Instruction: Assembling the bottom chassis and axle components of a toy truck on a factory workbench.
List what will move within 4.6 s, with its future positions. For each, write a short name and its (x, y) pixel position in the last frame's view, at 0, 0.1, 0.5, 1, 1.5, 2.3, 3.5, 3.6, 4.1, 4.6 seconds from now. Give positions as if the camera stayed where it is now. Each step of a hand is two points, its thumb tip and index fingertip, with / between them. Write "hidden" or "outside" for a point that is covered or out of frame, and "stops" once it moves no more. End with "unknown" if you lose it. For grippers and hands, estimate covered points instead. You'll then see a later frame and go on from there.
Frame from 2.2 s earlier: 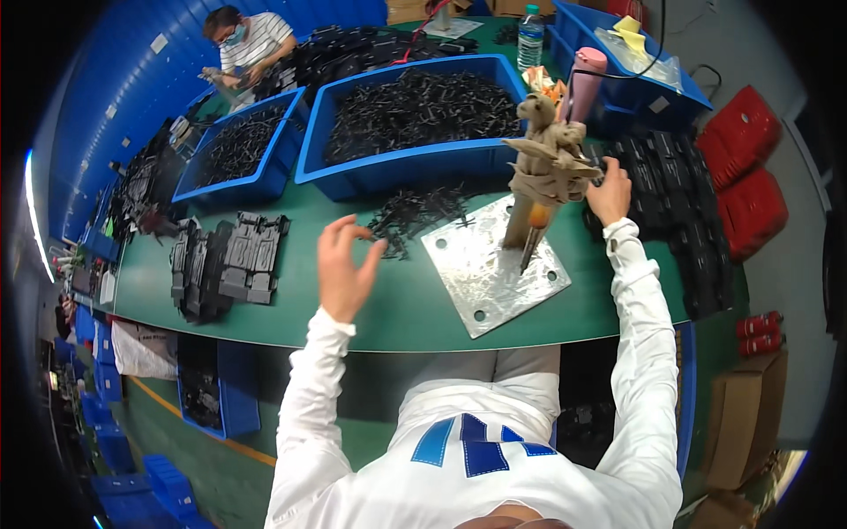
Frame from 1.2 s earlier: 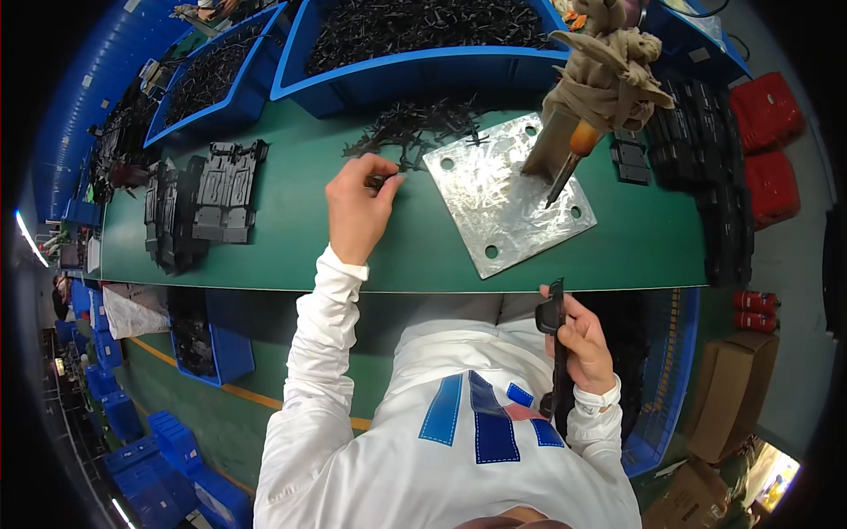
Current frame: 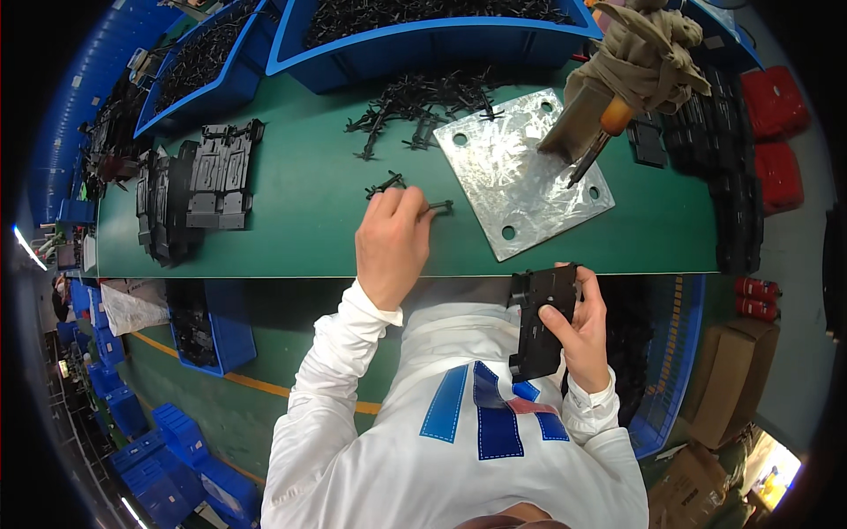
black toy truck chassis: (543, 321) (539, 320) (535, 318) (539, 308) (537, 306) (535, 302) (527, 296) (522, 296) (527, 300) (529, 305)
small black plastic axle piece: (434, 208) (438, 218) (443, 235) (474, 269) (477, 268) (420, 223) (464, 236) (493, 272) (518, 266) (520, 270)
left hand: (423, 217)/(419, 213) (427, 228)/(425, 224) (432, 247)/(432, 234) (473, 280)/(462, 252) (473, 282)/(482, 237) (427, 220)/(416, 215) (467, 247)/(460, 236) (492, 277)/(496, 264) (501, 284)/(521, 274) (505, 289)/(521, 281)
right hand: (543, 307)/(563, 261) (541, 306)/(560, 260) (538, 306)/(555, 258) (535, 308)/(566, 260) (531, 310)/(562, 262) (530, 298)/(559, 258) (526, 287)/(546, 251) (522, 289)/(541, 251) (521, 301)/(541, 250) (521, 311)/(541, 256)

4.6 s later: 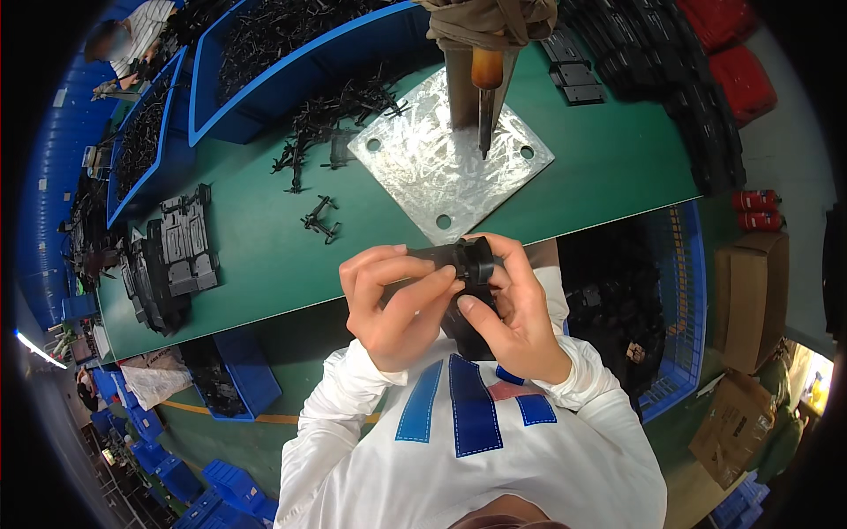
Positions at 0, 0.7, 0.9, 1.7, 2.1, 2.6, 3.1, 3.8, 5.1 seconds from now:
black toy truck chassis: (470, 294) (483, 295) (487, 300) (496, 302) (494, 304) (493, 298) (491, 301) (488, 285) (491, 272)
small black plastic axle piece: (450, 261) (475, 285) (479, 286) (490, 289) (489, 292) (486, 275) (484, 287) (474, 267) hidden
left hand: (445, 282)/(448, 272) (467, 319)/(488, 309) (475, 307)/(484, 305) (471, 308)/(467, 303) (468, 314)/(460, 287) (473, 314)/(451, 266) (471, 320)/(454, 278) (466, 298)/(443, 267) (457, 269)/(462, 228)
right hand: (464, 301)/(470, 239) (490, 280)/(493, 263) (501, 279)/(502, 263) (513, 293)/(520, 267) (508, 289)/(517, 264) (504, 273)/(514, 254) (503, 288)/(510, 260) (496, 287)/(514, 227) (479, 287)/(478, 237)

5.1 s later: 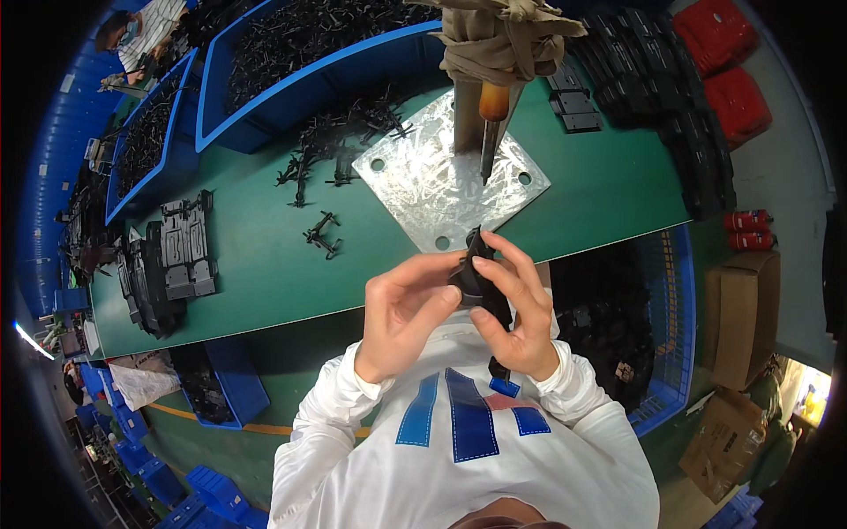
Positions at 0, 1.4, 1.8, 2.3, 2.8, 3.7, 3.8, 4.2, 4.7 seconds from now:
black toy truck chassis: (487, 294) (513, 271) stops
left hand: (456, 290)/(461, 250) (457, 226)/(454, 208) (455, 225)/(452, 206) (453, 222)/(452, 207) stops
right hand: (475, 307)/(476, 260) (516, 211)/(467, 208) stops

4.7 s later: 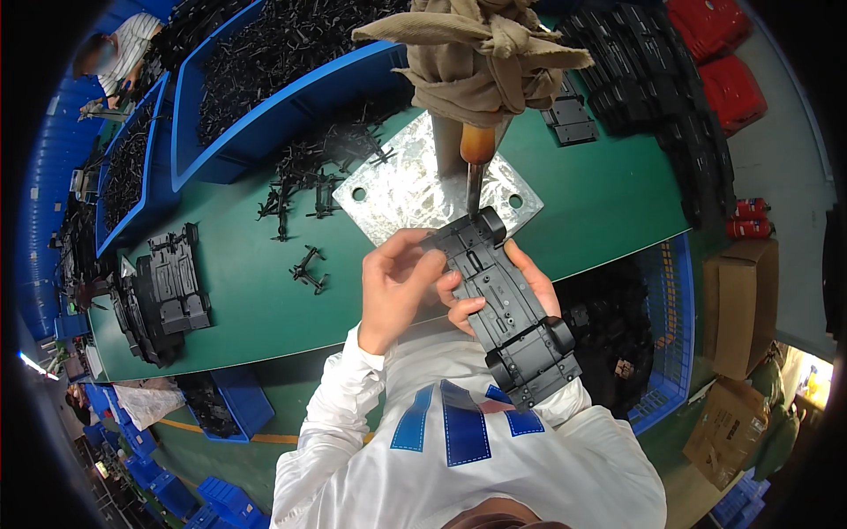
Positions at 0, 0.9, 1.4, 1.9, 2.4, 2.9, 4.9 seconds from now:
black toy truck chassis: (502, 304) (502, 303) (503, 303) (511, 300) (525, 297) stops
left hand: (436, 251)/(436, 239) (434, 250)/(436, 238) (437, 256)/(436, 238) (456, 252)/(455, 235) (472, 255)/(465, 228) (469, 249)/(461, 223) (469, 244)/(461, 221)

